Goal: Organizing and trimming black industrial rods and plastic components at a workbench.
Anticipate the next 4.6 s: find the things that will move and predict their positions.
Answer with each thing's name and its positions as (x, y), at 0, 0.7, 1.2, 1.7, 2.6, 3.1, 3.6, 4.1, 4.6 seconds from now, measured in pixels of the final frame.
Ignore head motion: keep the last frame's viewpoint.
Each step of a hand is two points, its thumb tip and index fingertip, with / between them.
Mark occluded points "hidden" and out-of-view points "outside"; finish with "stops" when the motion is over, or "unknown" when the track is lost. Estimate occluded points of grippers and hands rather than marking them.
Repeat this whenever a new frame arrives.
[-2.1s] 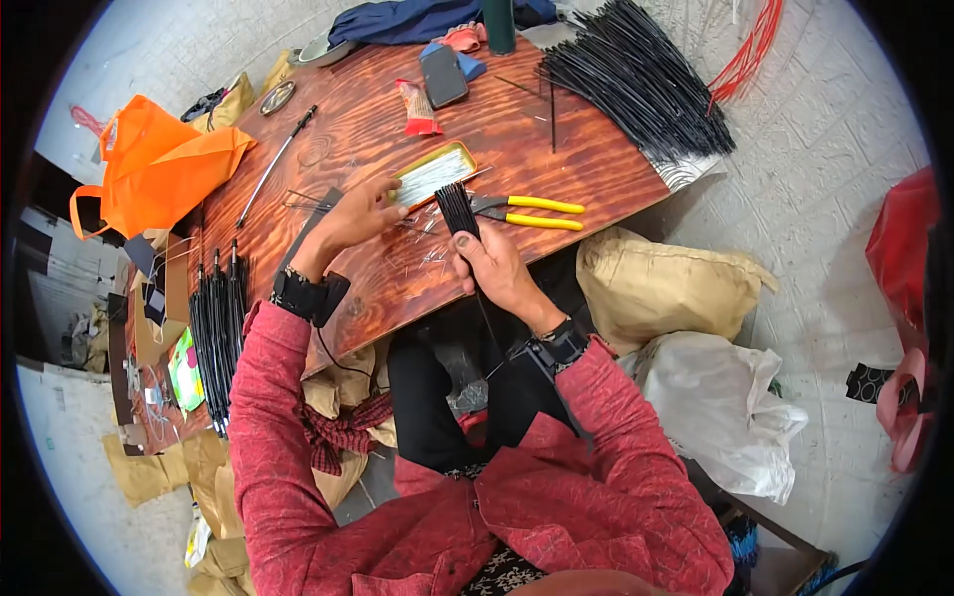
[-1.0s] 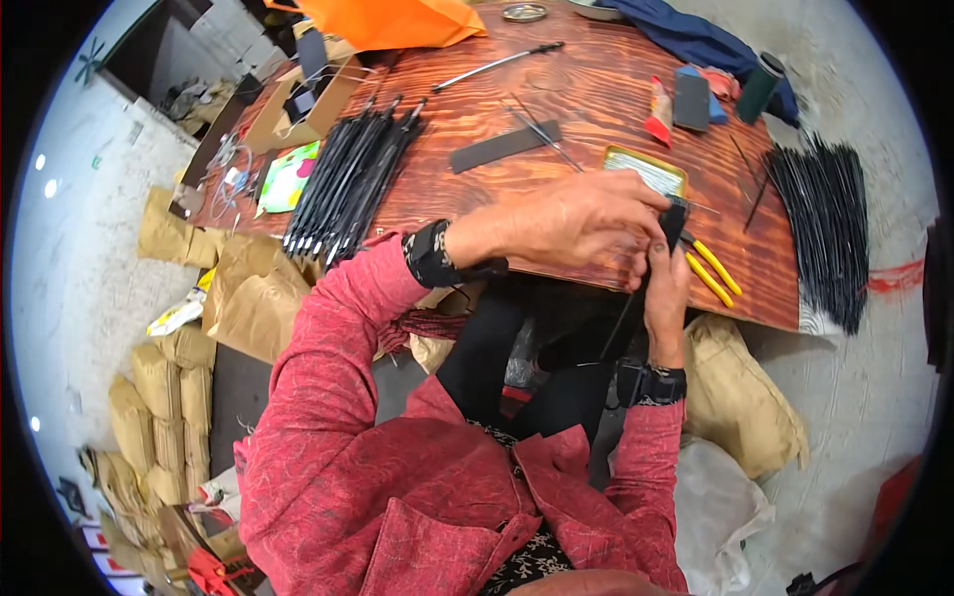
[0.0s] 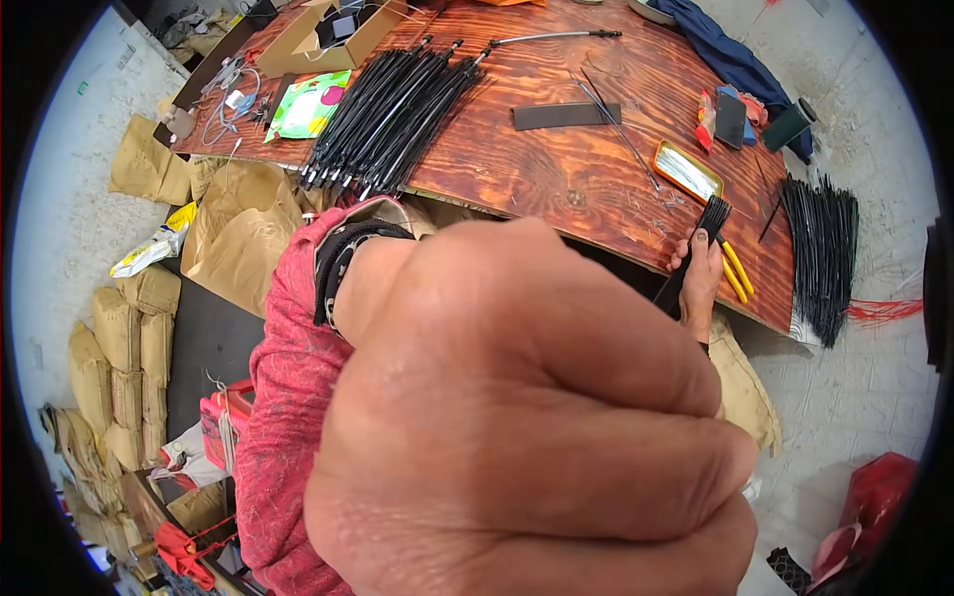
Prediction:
bundle of black umbrella ribs: (701, 238) (693, 242) (696, 245) (694, 243) (704, 255) (615, 288) (569, 297) (548, 286) (532, 285)
metal umbrella shaft with black tip: (552, 36) (552, 36) (552, 36) (552, 36) outside (526, 284) (536, 280) (516, 284) (507, 283)
left hand: (618, 484)/(661, 499) (698, 456)/(723, 478) (726, 406)/(755, 428) (617, 137)/(650, 139) outside (568, 230)/(586, 212) (542, 246)/(549, 206) (526, 238)/(533, 204) (511, 236)/(519, 203)
right hand: (702, 231)/(690, 237) (697, 229)/(683, 233) (698, 232)/(682, 237) (698, 235)/(682, 239) (705, 246)/(687, 247) (618, 293)/(595, 288) (568, 297)/(546, 294) (548, 285)/(524, 283) (533, 285)/(510, 285)

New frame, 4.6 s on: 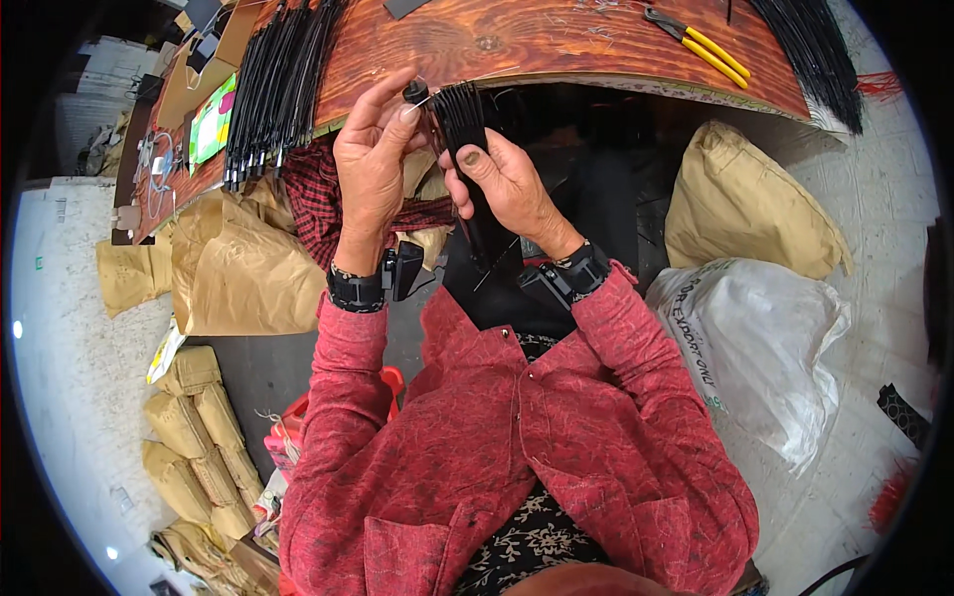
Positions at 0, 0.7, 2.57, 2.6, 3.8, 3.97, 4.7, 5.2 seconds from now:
bundle of black umbrella ribs: (468, 149) (460, 150) (450, 178) (449, 177) (442, 178) (433, 181) (438, 187) (430, 172)
metal umbrella shaft with black tip: (446, 164) (444, 163) (435, 193) (434, 192) (431, 185) (426, 187) (433, 191) (428, 174)
left hand: (411, 108)/(406, 73) (411, 115)/(409, 79) (400, 136)/(412, 108) (399, 136)/(412, 107) (390, 136)/(390, 104) (382, 145)/(393, 109) (385, 157)/(381, 110) (389, 136)/(379, 103)
right hand: (463, 146)/(448, 163) (454, 151)/(442, 166) (446, 174)/(461, 180) (446, 173)/(462, 180) (440, 171)/(449, 167) (435, 176)/(449, 172) (438, 184)/(458, 181) (432, 172)/(454, 167)

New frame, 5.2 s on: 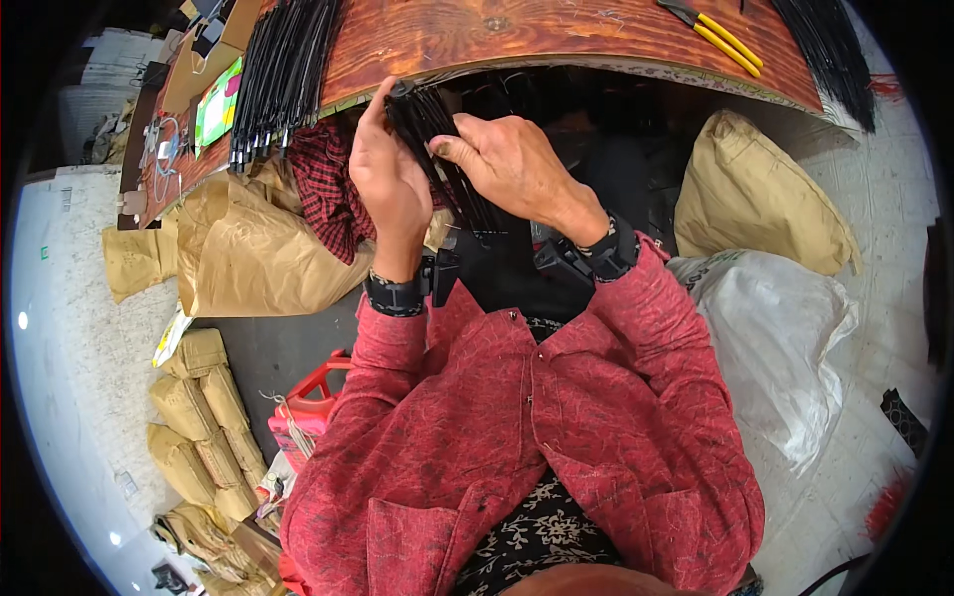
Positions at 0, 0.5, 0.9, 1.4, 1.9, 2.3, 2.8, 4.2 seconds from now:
bundle of black umbrella ribs: (435, 149) (425, 154) (428, 158) (429, 158) (425, 165) (430, 168) (421, 175) (433, 177)
metal umbrella shaft with black tip: (432, 149) (422, 155) (427, 161) (429, 161) (425, 167) (430, 170) (421, 175) (433, 177)
left hand: (393, 112)/(384, 80) (374, 117)/(376, 86) (379, 123)/(387, 87) (368, 132)/(390, 90) (377, 132)/(395, 94) (376, 134)/(401, 94) (390, 142)/(397, 100) (426, 147)/(425, 107)
right hand: (437, 149)/(460, 144) (422, 150)/(450, 144) (426, 149)/(454, 151) (438, 146)/(450, 140) (430, 153)/(434, 153) (436, 146)/(441, 150) (430, 157)/(433, 150) (448, 163)/(452, 154)

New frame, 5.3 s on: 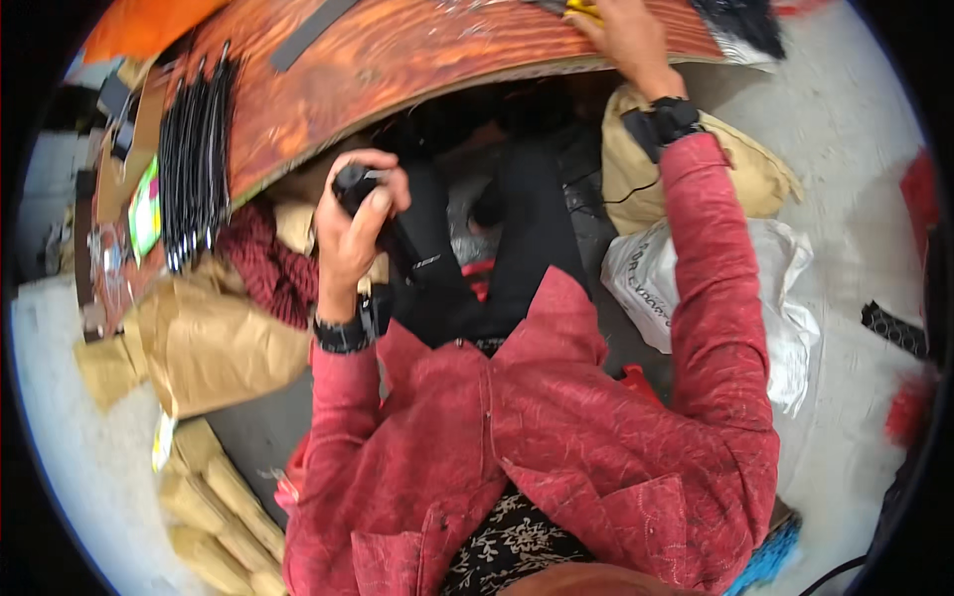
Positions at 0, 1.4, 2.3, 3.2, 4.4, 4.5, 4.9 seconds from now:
bundle of black umbrella ribs: (382, 223) (389, 229) (381, 229) (384, 230) (384, 240) (386, 239) (341, 221)
metal umbrella shaft with black tip: (382, 223) (389, 229) (381, 229) (384, 230) (384, 240) (386, 239) (341, 221)
yellow-handled pliers: (578, 7) (471, 160) (454, 194) (464, 197) (465, 201) (464, 201) (442, 111)
left hand: (388, 186)/(386, 156) (405, 200)/(401, 154) (376, 212)/(382, 153) (377, 204)/(388, 149) (374, 221)/(389, 165) (377, 218)/(388, 165) (287, 183)/(305, 137)
right hand: (562, 11)/outside (497, 167)/(506, 142) (486, 225)/(491, 185) (483, 201)/(474, 201) (481, 192)/(503, 234) (475, 193)/(500, 233) (462, 119)/(475, 118)

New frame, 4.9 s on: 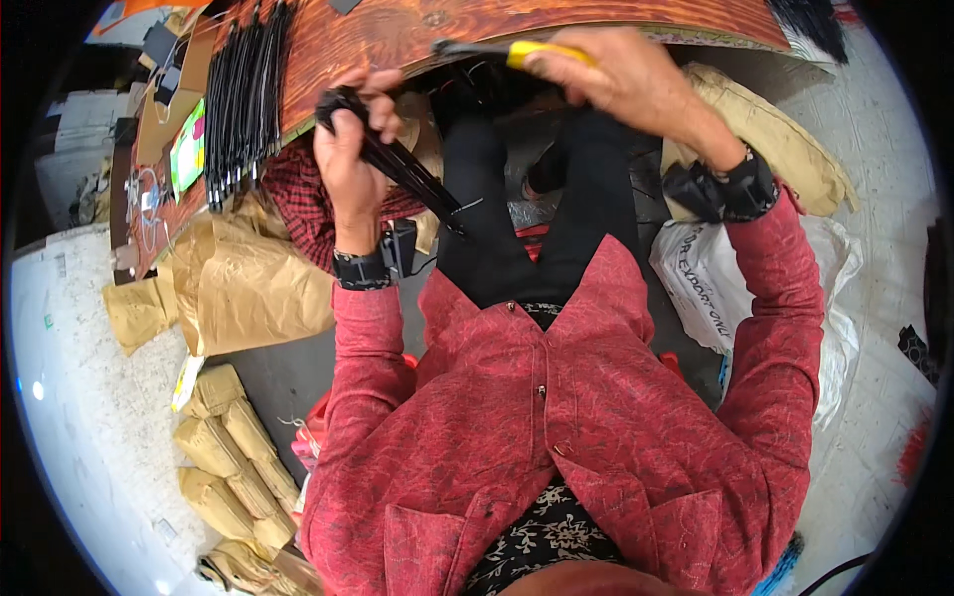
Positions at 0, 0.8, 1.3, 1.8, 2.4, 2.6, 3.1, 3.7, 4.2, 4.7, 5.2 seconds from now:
bundle of black umbrella ribs: (398, 161) (377, 208) (418, 179) (470, 187) (458, 166) (456, 169) (444, 161) (435, 150) (419, 162) (414, 165) (402, 168)
metal umbrella shaft with black tip: (398, 161) (382, 215) (433, 188) (482, 184) (467, 154) (464, 155) (443, 147) (430, 136) (409, 152) (400, 156) (390, 161)
yellow-handled pliers: (517, 55) outside hidden hidden hidden hidden hidden hidden hidden hidden hidden
left hand: (342, 115)/(365, 73) (273, 188)/(298, 131) (278, 145)/(294, 123) (415, 177)/(462, 195) (428, 169)/(435, 157) (430, 168)/(435, 163) (414, 147)/(414, 143) (414, 163)/(402, 130) (383, 151)/(370, 128) (381, 144)/(373, 122) (365, 151)/(361, 132)
right hand: (539, 65)/(549, 69) (485, 187)/(481, 186) (456, 226)/(425, 172) (453, 213)/(452, 189) (449, 200)/(465, 174) (452, 202)/(469, 174) (440, 199)/(460, 171) (415, 187)/(449, 150) (416, 179)/(427, 151) (424, 140)/(429, 134) (426, 136)/(414, 143)

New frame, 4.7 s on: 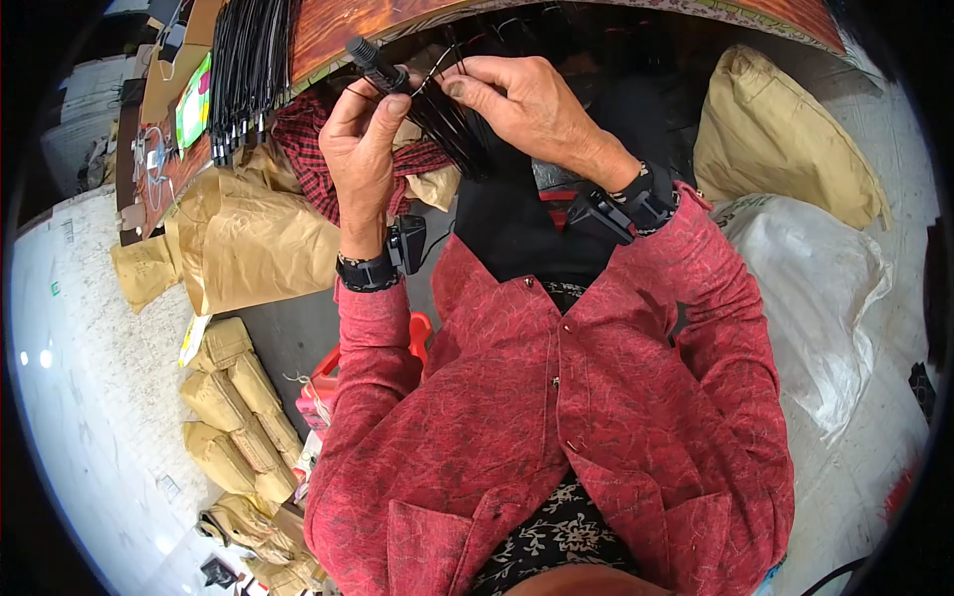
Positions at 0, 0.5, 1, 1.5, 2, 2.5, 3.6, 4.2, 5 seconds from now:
bundle of black umbrella ribs: (437, 119) (423, 122) (428, 143) (429, 146) (432, 144) (429, 139) (432, 151) stops
metal umbrella shaft with black tip: (422, 109) (410, 114) (414, 128) (415, 130) (421, 131) stops
left hand: (401, 95)/(393, 71) (382, 102)/(379, 82) (366, 112)/(379, 92) (395, 118)/(385, 81) (400, 127)/(388, 84) (372, 123)/(379, 89) (376, 126)/(375, 101) (374, 141)/(374, 110) (366, 127)/(365, 126)
right hand: (450, 93)/(456, 87) (452, 88)/(438, 95) (422, 122)/(430, 105) (420, 135)/(429, 110) (422, 143)/(427, 118) (427, 136)/(435, 115) (426, 142)/(438, 121) stops

